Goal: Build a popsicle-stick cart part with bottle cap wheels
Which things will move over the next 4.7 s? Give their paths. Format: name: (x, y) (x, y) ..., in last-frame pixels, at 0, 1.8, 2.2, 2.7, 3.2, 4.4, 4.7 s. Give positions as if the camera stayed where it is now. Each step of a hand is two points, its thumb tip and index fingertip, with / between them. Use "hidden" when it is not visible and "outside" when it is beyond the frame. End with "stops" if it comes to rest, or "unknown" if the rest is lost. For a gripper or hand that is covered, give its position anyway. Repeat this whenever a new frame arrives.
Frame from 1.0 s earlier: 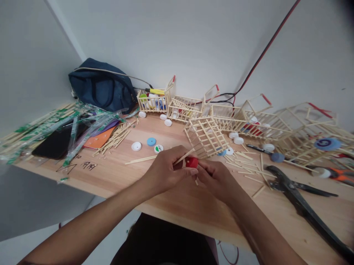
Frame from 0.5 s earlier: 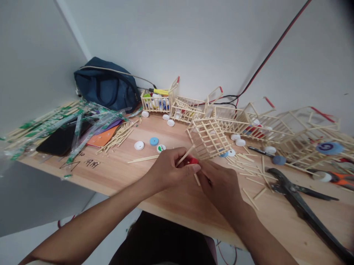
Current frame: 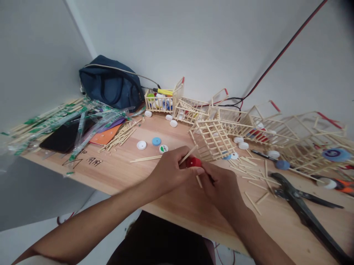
red bottle cap: (194, 163) (221, 210) (224, 213) (224, 214) (220, 211) (217, 212) (218, 208)
light blue bottle cap: (157, 141) hidden (171, 142) (188, 156) stops
wooden axle stick: (199, 180) (210, 182) (209, 185) (204, 184) stops
wooden axle stick: (188, 155) hidden (155, 149) (171, 160) (171, 159) (171, 156) (172, 155)
right hand: (197, 168)/(198, 179) (205, 168)/(198, 177) (202, 171)/(194, 177) (198, 172)/(191, 179) (196, 173)/(193, 180) (195, 173)/(188, 177) (198, 171)/(188, 168)

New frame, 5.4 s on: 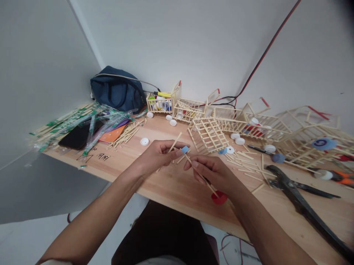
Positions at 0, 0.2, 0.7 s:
light blue bottle cap: (185, 149) (185, 149) (203, 144)
wooden axle stick: (201, 174) (201, 173) (223, 146)
wooden axle stick: (170, 150) (163, 142) (159, 145)
left hand: (186, 151)/(189, 146) (179, 144)/(180, 136) (174, 148)/(175, 146)
right hand: (192, 163)/(185, 171) (192, 162)/(188, 172) (220, 145)/(212, 146)

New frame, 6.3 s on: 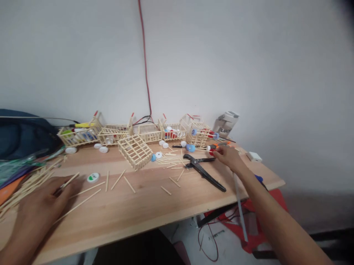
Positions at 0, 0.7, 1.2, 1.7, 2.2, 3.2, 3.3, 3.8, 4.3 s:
red bottle cap: (212, 149) (114, 172) (93, 173) (94, 167) (95, 162) stops
light blue bottle cap: (190, 148) (68, 178) (42, 182) (48, 170) (47, 184) stops
wooden axle stick: (201, 149) (96, 175) (74, 176) (77, 163) (76, 170) stops
wooden axle stick: (65, 185) (5, 193) outside outside outside (44, 175) (69, 174) (104, 205) (107, 204)
white bottle cap with green logo: (93, 177) (93, 177) (93, 177) (93, 177) (100, 178) (120, 181) (123, 179) (122, 183) (120, 189)
wooden stick cart basket frame: (136, 151) (136, 151) (136, 151) (131, 151) (127, 153) stops
left hand: (82, 180)/(79, 180) (24, 188)/(31, 177) (4, 194)/(16, 182) outside outside/(2, 184) (50, 177)/(59, 165) (74, 177)/(83, 167) (106, 207)/(108, 221) (109, 205)/(114, 219)
right hand: (216, 152)/(216, 155) (116, 174)/(118, 178) (87, 174)/(90, 181) (82, 161)/(89, 154) (78, 178)/(88, 168) (123, 183)/(116, 177) (127, 179)/(119, 175) (124, 184)/(117, 178) (122, 192)/(114, 183)

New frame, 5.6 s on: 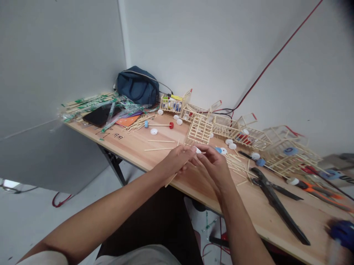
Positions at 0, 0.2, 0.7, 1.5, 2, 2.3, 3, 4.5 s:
wooden axle stick: (178, 172) (180, 175) (194, 168) (208, 181) (209, 189) (211, 190) (205, 196) (208, 200)
white bottle cap with green logo: (197, 151) (193, 151) (194, 149) (197, 164) (203, 168) (206, 170) (200, 179) (200, 186)
left hand: (198, 148)/(195, 154) (199, 148)/(197, 154) (196, 145)/(199, 151) (194, 160)/(199, 162) (203, 170)/(207, 164) (206, 175)/(209, 166) (201, 171)/(211, 182) (202, 181)/(214, 181)
right hand: (196, 154)/(194, 148) (194, 155)/(189, 150) (194, 177)/(190, 178) (217, 196)/(207, 191) (215, 198)/(205, 202) (216, 203)/(206, 200) (209, 207)/(201, 207) (210, 204)/(201, 197)

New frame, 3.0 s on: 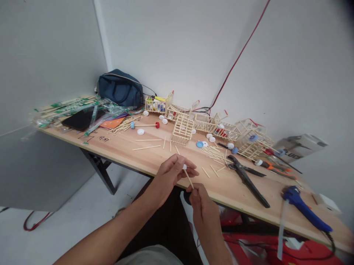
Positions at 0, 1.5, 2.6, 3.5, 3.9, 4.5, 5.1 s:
wooden axle stick: (190, 182) (192, 185) (198, 170) (202, 171) hidden hidden hidden
white bottle cap with green logo: (184, 167) (186, 174) (191, 145) (195, 159) (191, 171) (190, 179) (191, 168)
left hand: (183, 158)/(192, 167) (186, 168)/(196, 167) (192, 145)/(202, 141) (199, 164)/(197, 155) (196, 180)/(197, 169) (195, 187)/(193, 179) (195, 174)/(196, 167)
right hand: (193, 190)/(188, 192) (194, 187)/(187, 183) (193, 154)/(188, 159) (195, 166)/(195, 176) (192, 175)/(197, 187) (189, 182)/(193, 198) (191, 170)/(193, 186)

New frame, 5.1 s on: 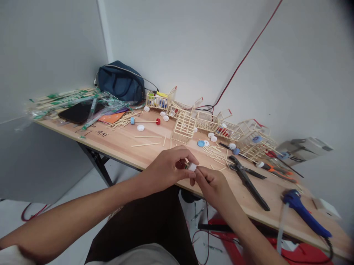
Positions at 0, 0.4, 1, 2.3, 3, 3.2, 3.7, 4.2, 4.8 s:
wooden axle stick: hidden hidden hidden (206, 178) (208, 154) (215, 153) (212, 165) (200, 169) (198, 171)
white bottle cap with green logo: (192, 168) (190, 171) (192, 169) (193, 169) (233, 147) (253, 153) (249, 169) (228, 178) (223, 184)
plain white bottle cap: (141, 127) (141, 127) (141, 127) (141, 127) (146, 127) (168, 149) (178, 160) stops
left hand: (196, 175)/(197, 167) (196, 181)/(195, 172) (198, 176)/(195, 167) (192, 171)/(198, 152) (150, 130)/(149, 128) (170, 154)/(171, 147) (182, 167)/(182, 157) (180, 165)/(179, 158) (180, 165)/(180, 159)
right hand: (193, 170)/(194, 187) (190, 174)/(193, 191) (195, 173)/(195, 180) (195, 173)/(195, 182) (217, 147)/(213, 145) (231, 149)/(220, 150) (223, 162)/(207, 162) (201, 167)/(193, 166) (200, 172)/(192, 171)

